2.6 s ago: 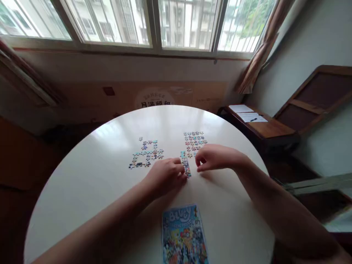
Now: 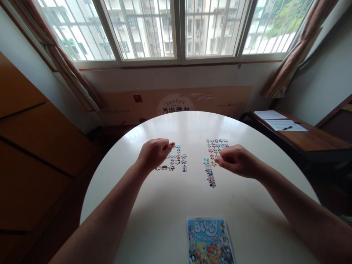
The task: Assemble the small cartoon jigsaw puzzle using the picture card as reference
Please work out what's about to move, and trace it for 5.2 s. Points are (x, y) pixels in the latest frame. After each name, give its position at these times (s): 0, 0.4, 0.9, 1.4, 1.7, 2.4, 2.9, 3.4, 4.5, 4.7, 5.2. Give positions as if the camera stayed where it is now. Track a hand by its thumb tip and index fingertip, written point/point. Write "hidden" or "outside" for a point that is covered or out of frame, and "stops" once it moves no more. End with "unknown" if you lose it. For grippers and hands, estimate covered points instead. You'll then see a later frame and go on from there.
small pale multicolored jigsaw piece: (166, 142) (166, 142) (166, 142) (166, 142) (161, 144) (149, 148) (167, 147) (210, 185) (215, 188) stops
left hand: (173, 144)/(162, 154) (159, 139)/(158, 148) (152, 143)/(155, 149) (158, 139)/(164, 138) (156, 139)/(161, 145) (146, 150)/(149, 146) (168, 150)/(168, 145) (206, 185)/(211, 186) (211, 188)/(204, 186) (210, 186)/(204, 186) (210, 183)/(204, 185)
right hand: (217, 161)/(235, 163) (217, 161)/(235, 163) (216, 161)/(235, 163) (216, 161)/(234, 163) (216, 161)/(234, 164) (218, 159)/(236, 161) (220, 159)/(239, 160) (223, 177)/(221, 180) (220, 184)/(219, 183) (219, 182)/(216, 182) (217, 182)/(216, 182)

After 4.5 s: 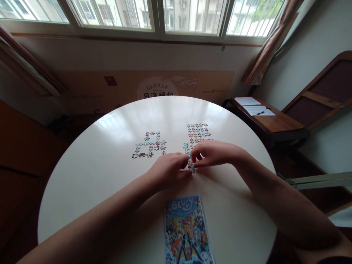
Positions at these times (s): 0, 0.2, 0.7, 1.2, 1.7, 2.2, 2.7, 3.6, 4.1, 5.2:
left hand: (188, 172)/(181, 171) (187, 170)/(181, 170) (187, 167)/(182, 169) (187, 167)/(182, 170) (189, 167)/(183, 171) (128, 117)/(119, 132) (112, 130)/(116, 135) (121, 133)/(126, 136) (143, 137)/(147, 143) (129, 130)/(137, 130)
right hand: (196, 167)/(195, 166) (195, 165)/(193, 165) (193, 166)/(193, 165) (195, 165)/(194, 165) (196, 165)/(195, 165) (193, 155)/(208, 154) (197, 136)/(202, 149) (197, 138)/(200, 149) (195, 138)/(200, 150) (193, 140)/(200, 151)

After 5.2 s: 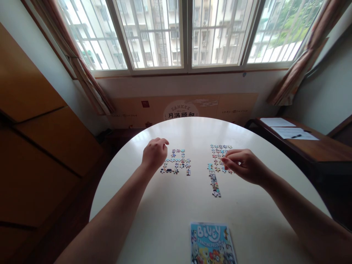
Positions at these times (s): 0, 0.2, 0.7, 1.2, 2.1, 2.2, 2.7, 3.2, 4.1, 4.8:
small colorful jigsaw piece: (178, 150) (178, 150) (178, 150) (178, 150) (182, 151) (182, 151) (180, 151) (180, 151) (203, 168) (221, 198)
left hand: (163, 145)/(169, 145) (160, 145)/(165, 144) (159, 148)/(166, 148) (167, 150)/(173, 148) (180, 151)/(181, 151) (180, 151)/(181, 151) (176, 150)/(178, 149) (179, 152)/(179, 152) (203, 167)/(205, 169) (223, 196)/(228, 198)

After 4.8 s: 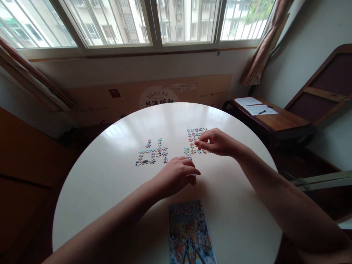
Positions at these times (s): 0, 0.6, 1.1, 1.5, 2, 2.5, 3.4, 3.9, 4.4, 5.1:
left hand: (197, 178)/(201, 179) (192, 182)/(191, 180) (190, 181)/(191, 181) (191, 180)/(192, 181) (191, 182)/(192, 182) (192, 178)/(193, 176) (184, 178)/(192, 183) (175, 166)/(174, 171) (190, 182)/(188, 177) (191, 181)/(193, 176)
right hand: (195, 144)/(202, 152) (200, 167)/(202, 169) (195, 169)/(191, 170) (195, 170)/(191, 172) (195, 170)/(191, 172) (195, 170)/(192, 172) (195, 171)/(193, 172) (195, 171)/(192, 172) (203, 153)/(202, 154) (198, 164)/(193, 168)

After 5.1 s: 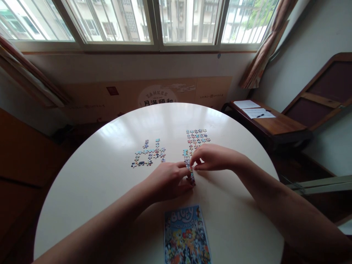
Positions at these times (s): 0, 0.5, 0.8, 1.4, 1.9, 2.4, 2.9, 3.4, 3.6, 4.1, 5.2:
small colorful jigsaw piece: (192, 183) (192, 182) (190, 179) (190, 179) (189, 177) (189, 175) (191, 178) stops
left hand: (189, 185)/(191, 180) (190, 183)/(191, 179) (188, 183)/(191, 179) (188, 183)/(192, 182) (186, 178)/(189, 178) (189, 177)/(190, 174) (166, 151)/(158, 161) (166, 155)/(159, 164) (166, 155)/(158, 165) (163, 144)/(147, 159) (132, 142)/(134, 150)
right hand: (197, 167)/(191, 171) (196, 168)/(191, 171) (196, 167)/(190, 171) (195, 166)/(189, 170) (194, 157)/(190, 160) (197, 144)/(193, 145) (203, 131)/(217, 140) (205, 130)/(217, 141) (203, 134)/(216, 143) (203, 131)/(209, 144) (211, 130)/(210, 143)

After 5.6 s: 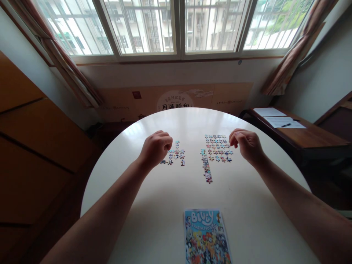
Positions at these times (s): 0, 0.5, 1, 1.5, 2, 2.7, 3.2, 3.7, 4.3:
small blue jigsaw piece: (168, 143) (168, 143) (168, 143) (168, 143) (168, 143) (168, 143) (168, 143) (167, 144) (150, 145)
left hand: (162, 147)/(167, 153) (172, 154)/(175, 158) (165, 154)/(165, 156) (160, 145)/(154, 148) (157, 147)/(158, 153) (161, 140)/(166, 142) (158, 132)/(158, 142) (166, 144)/(169, 142) (149, 146)/(151, 147)

